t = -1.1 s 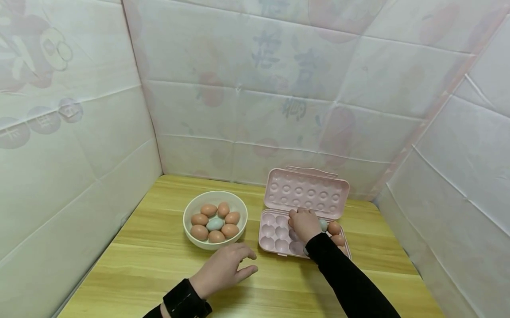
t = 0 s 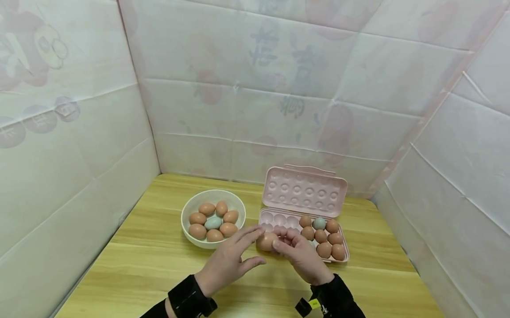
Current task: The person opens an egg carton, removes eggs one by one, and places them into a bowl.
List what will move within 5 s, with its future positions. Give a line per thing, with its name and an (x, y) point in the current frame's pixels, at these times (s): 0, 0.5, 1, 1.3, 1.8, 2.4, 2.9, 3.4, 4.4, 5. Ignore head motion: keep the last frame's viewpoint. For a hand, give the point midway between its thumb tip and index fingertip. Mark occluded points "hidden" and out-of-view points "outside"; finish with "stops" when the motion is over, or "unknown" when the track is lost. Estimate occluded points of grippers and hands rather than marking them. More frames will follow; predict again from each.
brown egg: (268, 241) (265, 246) (254, 235) (223, 207) (225, 205) (226, 210) (226, 214) stops
left hand: (261, 249) (263, 252) (252, 238) (222, 209) (218, 213) (221, 217) (222, 223) unknown
right hand: (269, 241) (265, 248) (270, 245) (276, 245) (279, 247) (281, 248) (282, 248) (287, 247) (304, 243) (305, 245)

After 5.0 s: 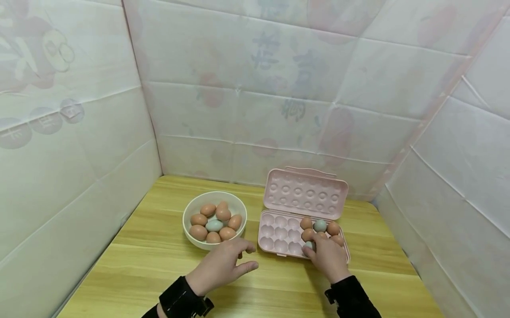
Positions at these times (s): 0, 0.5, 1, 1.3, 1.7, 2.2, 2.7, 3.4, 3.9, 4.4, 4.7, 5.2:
pale blue egg: (308, 246) (289, 243) (269, 252) (268, 255) (264, 254) (219, 221) (212, 226) (214, 225) (214, 225) (212, 225) stops
left hand: (252, 263) (256, 253) (268, 259) (269, 263) (263, 259) (218, 226) (214, 226) (211, 229) (209, 227) (212, 224) (230, 243) (244, 267)
right hand: (306, 246) (290, 241) (274, 251) (273, 253) (268, 255) (280, 256) (285, 256) (289, 258) (292, 257) (305, 246) (311, 235) (307, 233)

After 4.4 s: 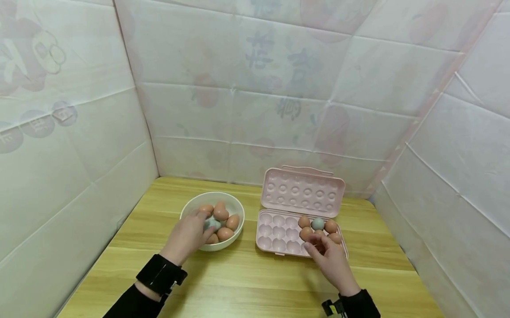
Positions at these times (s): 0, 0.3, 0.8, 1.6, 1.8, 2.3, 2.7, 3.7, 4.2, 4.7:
brown egg: (306, 233) (306, 233) (305, 234) (305, 233) (305, 233) (294, 236) (269, 254) (254, 254) (211, 205) (212, 205)
left hand: (210, 225) (228, 243) (242, 267) (245, 272) (245, 272) (247, 267) (258, 264) (252, 258) (210, 208) (215, 214)
right hand: (303, 244) (309, 234) (305, 231) (302, 233) (303, 233) (294, 237) (269, 254) (262, 262) (272, 263) (276, 261)

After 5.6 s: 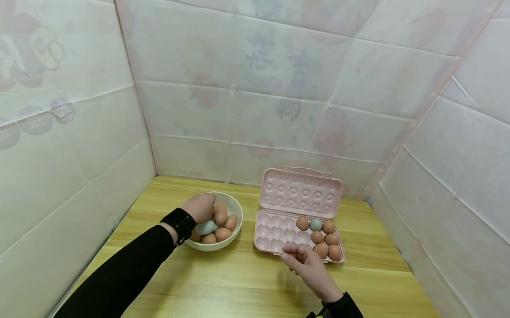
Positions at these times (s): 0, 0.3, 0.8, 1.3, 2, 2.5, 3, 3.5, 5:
brown egg: (302, 223) (302, 223) (302, 223) (301, 222) (300, 223) (300, 220) (300, 217) (274, 238) (246, 228)
left hand: (211, 216) (211, 217) (220, 207) (254, 244) (258, 261) (257, 263) (257, 264) (266, 248) (244, 232)
right hand: (280, 257) (281, 255) (299, 234) (299, 222) (301, 228) unknown

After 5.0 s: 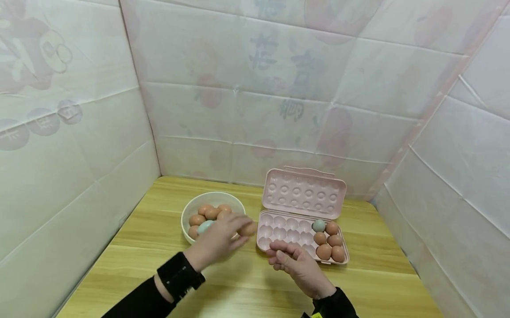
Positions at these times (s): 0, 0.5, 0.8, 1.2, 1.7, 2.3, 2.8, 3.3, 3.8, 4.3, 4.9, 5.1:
brown egg: (248, 229) (200, 203) (206, 203) (215, 202) (220, 204) hidden hidden hidden (216, 204) stops
left hand: (246, 232) (198, 204) (201, 206) (208, 203) (215, 214) (219, 216) (220, 216) (218, 204) (238, 236) (247, 259) (250, 269) (251, 271)
right hand: (270, 253) (279, 258) (280, 259) (280, 260) (281, 260) (282, 259) (285, 259) (315, 241) (322, 240) (320, 242) stops

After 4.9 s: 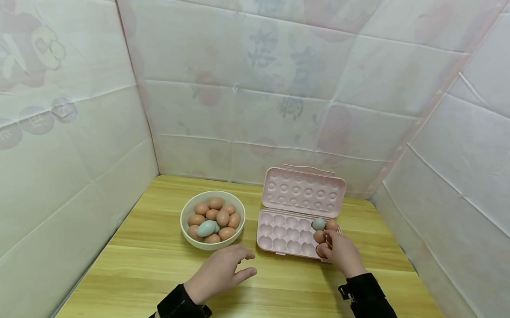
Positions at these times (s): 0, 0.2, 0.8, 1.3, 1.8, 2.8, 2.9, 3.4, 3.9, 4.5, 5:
brown egg: (322, 251) (322, 250) (322, 249) (322, 249) (323, 248) (287, 255) (281, 256) (266, 266) (262, 263) (219, 206) (225, 199)
left hand: (251, 269) (251, 270) (251, 271) (251, 272) (251, 272) (254, 262) (256, 261) (265, 272) (260, 268) (218, 210) (222, 205)
right hand: (321, 243) (321, 243) (318, 247) (319, 247) (321, 246) (288, 252) (281, 255) (266, 264) (264, 263) (278, 260) (281, 261)

